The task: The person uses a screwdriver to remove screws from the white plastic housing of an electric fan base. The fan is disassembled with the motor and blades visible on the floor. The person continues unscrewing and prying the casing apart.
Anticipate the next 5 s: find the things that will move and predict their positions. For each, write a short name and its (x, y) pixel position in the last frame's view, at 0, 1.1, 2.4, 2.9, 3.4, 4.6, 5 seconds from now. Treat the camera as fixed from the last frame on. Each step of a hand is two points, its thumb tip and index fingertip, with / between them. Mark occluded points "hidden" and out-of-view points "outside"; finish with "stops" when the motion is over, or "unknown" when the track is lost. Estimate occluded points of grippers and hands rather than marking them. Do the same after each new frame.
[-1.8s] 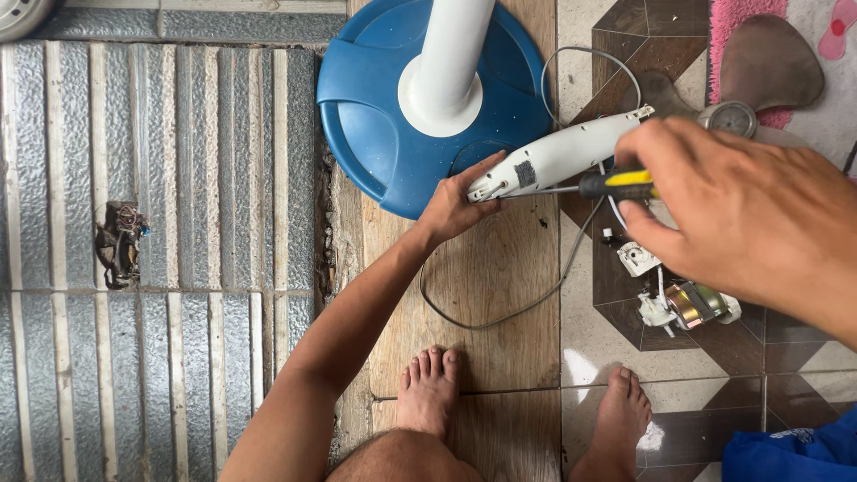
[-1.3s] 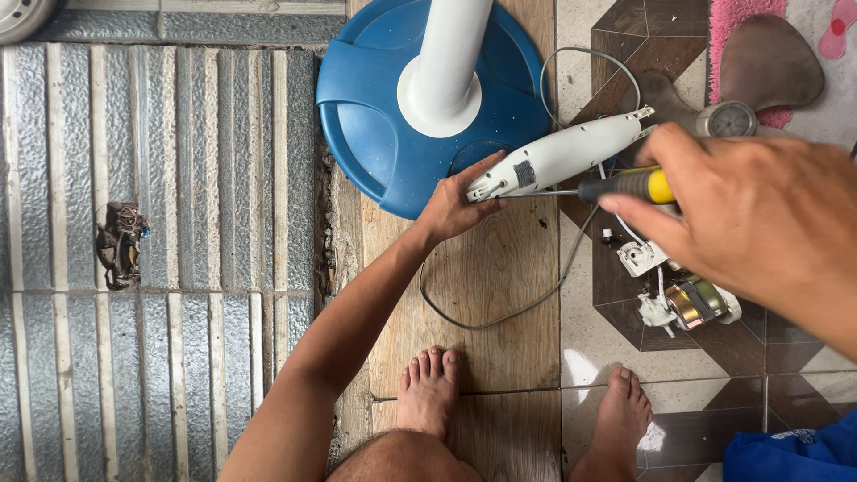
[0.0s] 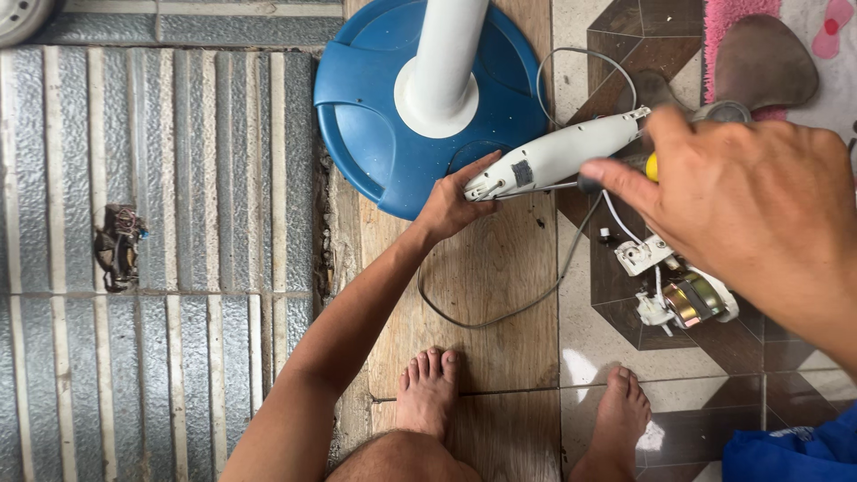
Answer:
yellow and black screwdriver: (587, 182) (596, 174) (600, 168) (587, 178) (581, 195) (669, 171) (646, 163)
long white plastic fan housing: (557, 155) (558, 155) (558, 155) (557, 154) (555, 157) (545, 163) (521, 176)
left hand: (499, 210)/(498, 152) (496, 211)/(496, 153) (497, 211)/(498, 154) (496, 211)/(498, 153) (495, 211)/(496, 154) (491, 220)/(486, 158) (497, 219)/(485, 166)
right hand: (623, 190)/(690, 168) (619, 189)/(666, 144) (629, 190)/(682, 119) (591, 186)/(642, 142) (628, 207)/(666, 178) (660, 188)/(678, 120) (625, 177)/(658, 108)

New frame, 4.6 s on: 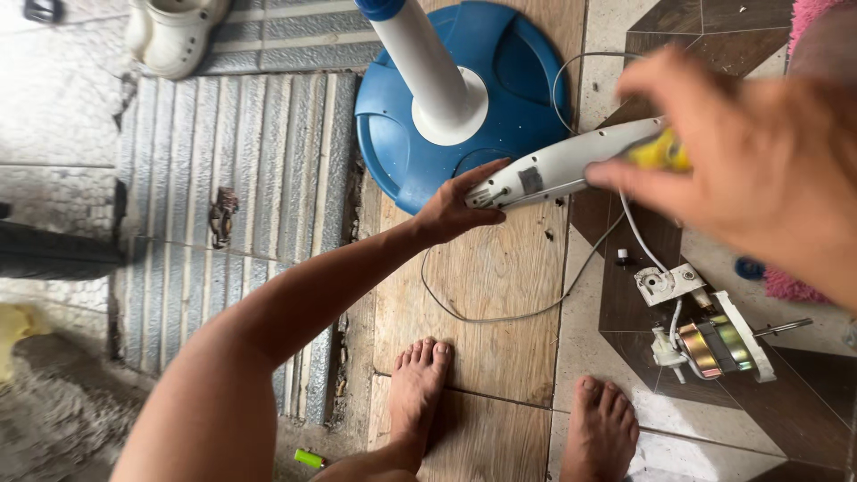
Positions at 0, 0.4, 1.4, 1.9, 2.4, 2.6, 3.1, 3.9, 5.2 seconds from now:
yellow and black screwdriver: (627, 161) (569, 149) (642, 184) (605, 202) (577, 213) (569, 215) (541, 225) (543, 217) (532, 226)
long white plastic fan housing: (569, 163) (544, 178) (568, 157) (565, 156) (567, 153) (568, 154) (568, 156) (565, 157) (561, 159)
left hand: (502, 219)/(506, 159) (511, 219)/(507, 167) (486, 201)/(499, 197) (485, 201)/(495, 197) (486, 201)/(496, 193) (486, 201)/(496, 194) (488, 203)/(496, 193) (500, 232)/(499, 189) (513, 235)/(497, 184)
right hand: (613, 179)/(636, 102) (543, 164)/(575, 90) (664, 181)/(695, 161) (631, 206)/(659, 182) (590, 223)/(627, 198) (579, 224)/(616, 198) (558, 245)/(562, 198) (547, 206)/(619, 199) (543, 242)/(579, 200)

